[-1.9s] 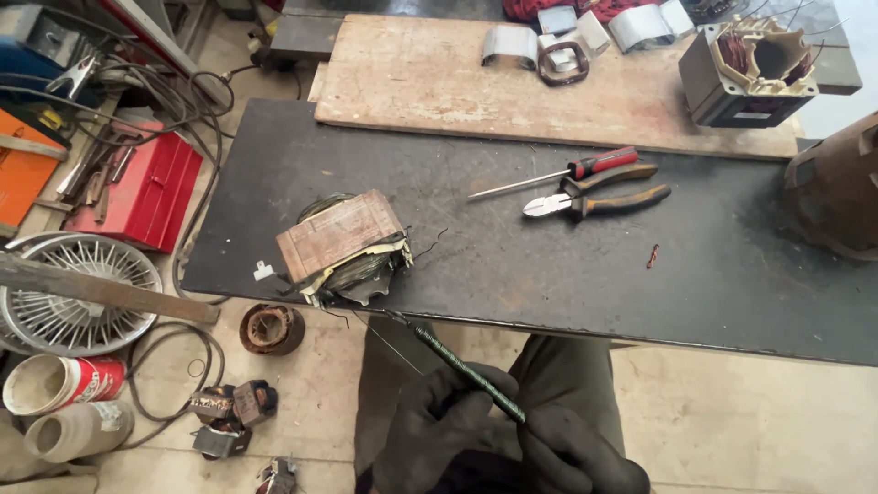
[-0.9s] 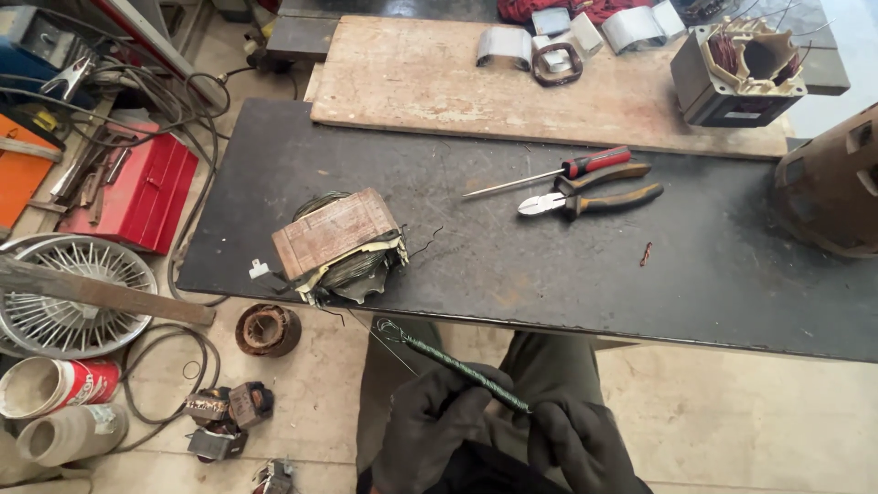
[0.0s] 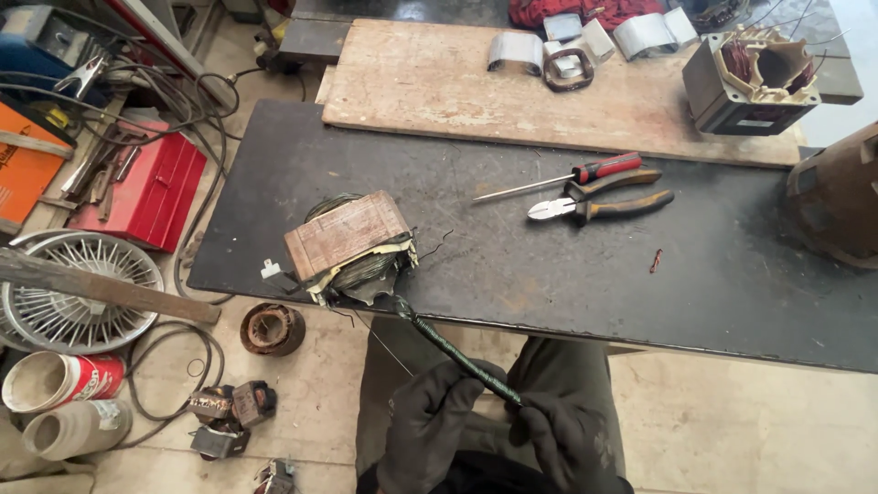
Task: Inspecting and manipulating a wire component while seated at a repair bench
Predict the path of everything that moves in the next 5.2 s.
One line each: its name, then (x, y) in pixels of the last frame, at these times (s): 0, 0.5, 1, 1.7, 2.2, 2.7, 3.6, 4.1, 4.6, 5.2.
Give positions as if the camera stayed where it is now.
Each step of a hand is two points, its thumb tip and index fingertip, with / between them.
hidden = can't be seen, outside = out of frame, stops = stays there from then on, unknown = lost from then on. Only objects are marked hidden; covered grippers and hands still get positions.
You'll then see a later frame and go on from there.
green coiled wire bundle: (457, 357) (455, 358) (446, 352) (438, 346) (433, 343) (429, 342) (416, 328) (400, 316) (405, 325) (402, 311)
left hand: (475, 379)/(496, 375) (472, 378)/(489, 374) (461, 369)/(484, 371) (450, 361)/(475, 363) (436, 357)/(463, 360) (431, 351)/(457, 356) (416, 341)/(441, 353) (408, 334)/(433, 341) (401, 342)/(432, 350) (402, 332)/(428, 332)
right hand: (533, 415)/(517, 404) (525, 408)/(533, 429) (518, 412)/(506, 425) (506, 404)/(500, 385) (509, 435)/(494, 410) (491, 398)/(479, 394) (472, 383)/(457, 405) (462, 377)/(450, 379) (465, 379)/(450, 398) (453, 375)/(451, 356)

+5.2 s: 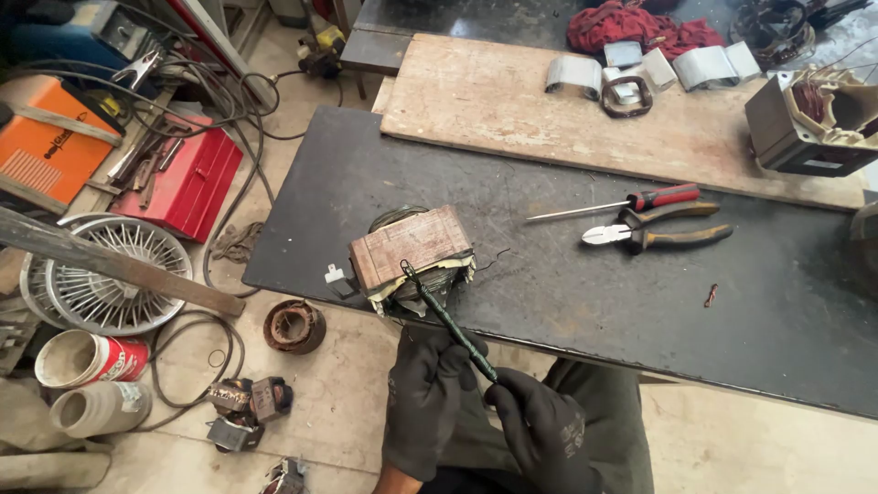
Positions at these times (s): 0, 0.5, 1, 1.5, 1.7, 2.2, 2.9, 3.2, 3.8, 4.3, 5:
green coiled wire bundle: (451, 325) (449, 324) (439, 316) (437, 309) (435, 315) (442, 335) (432, 335) (431, 324) (432, 330) (438, 334) (421, 339)
left hand: (453, 347)/(478, 349) (446, 349)/(469, 350) (449, 335)/(468, 338) (437, 337)/(457, 334) (442, 338)/(455, 333) (428, 356)/(439, 368) (430, 345)/(453, 361) (431, 343)/(458, 348) (426, 343)/(448, 346) (425, 346)/(450, 341) (436, 348)/(455, 351)
right hand: (498, 394)/(496, 375) (492, 396)/(510, 430) (493, 392)/(492, 372) (482, 372)/(482, 404) (488, 365)/(468, 390) (520, 388)/(502, 375) (507, 390)/(483, 400) (497, 380)/(475, 400) (502, 377)/(480, 393) (515, 396)/(495, 389) (512, 389)/(489, 382)

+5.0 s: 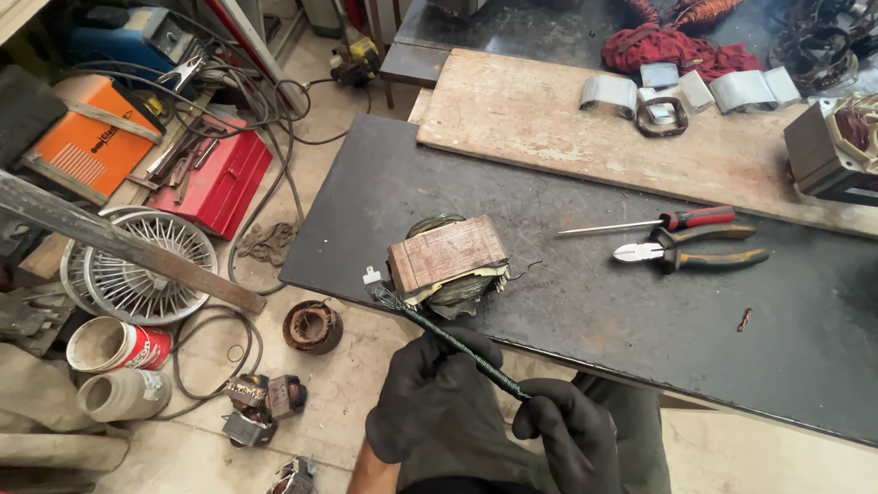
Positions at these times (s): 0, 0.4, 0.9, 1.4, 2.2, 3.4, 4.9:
green coiled wire bundle: (454, 343) (456, 357) (470, 352) (494, 375) (487, 371) (522, 310) (565, 458)
left hand: (470, 353)/(489, 357) (482, 374)/(497, 368) (471, 368)/(493, 365) (459, 395)/(481, 379) (380, 441)/(402, 418) (493, 347)/(490, 328) (507, 311)/(503, 310)
right hand: (542, 399)/(519, 390) (546, 401)/(522, 398) (504, 388)/(511, 415) (475, 408)/(466, 357) (461, 386)/(454, 377) (497, 335)/(504, 324) (535, 453)/(534, 442)

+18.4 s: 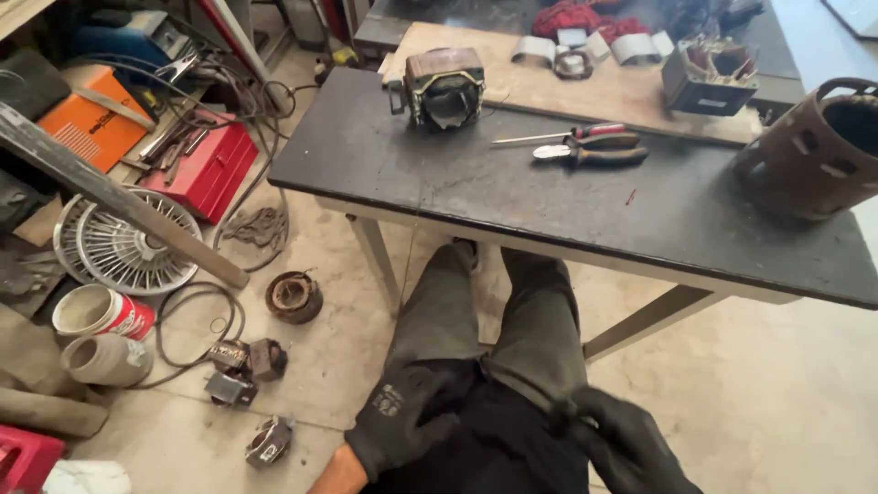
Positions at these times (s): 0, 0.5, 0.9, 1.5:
green coiled wire bundle: (576, 416) (472, 363) (456, 393) (469, 400)
left hand: (457, 417)/(454, 370) (509, 402)/(501, 372) (499, 415)/(517, 397) (511, 433)/(528, 421)
right hand: (571, 427)/(564, 421) (516, 392)/(514, 341) (516, 430)/(525, 400) (523, 440)/(498, 403)

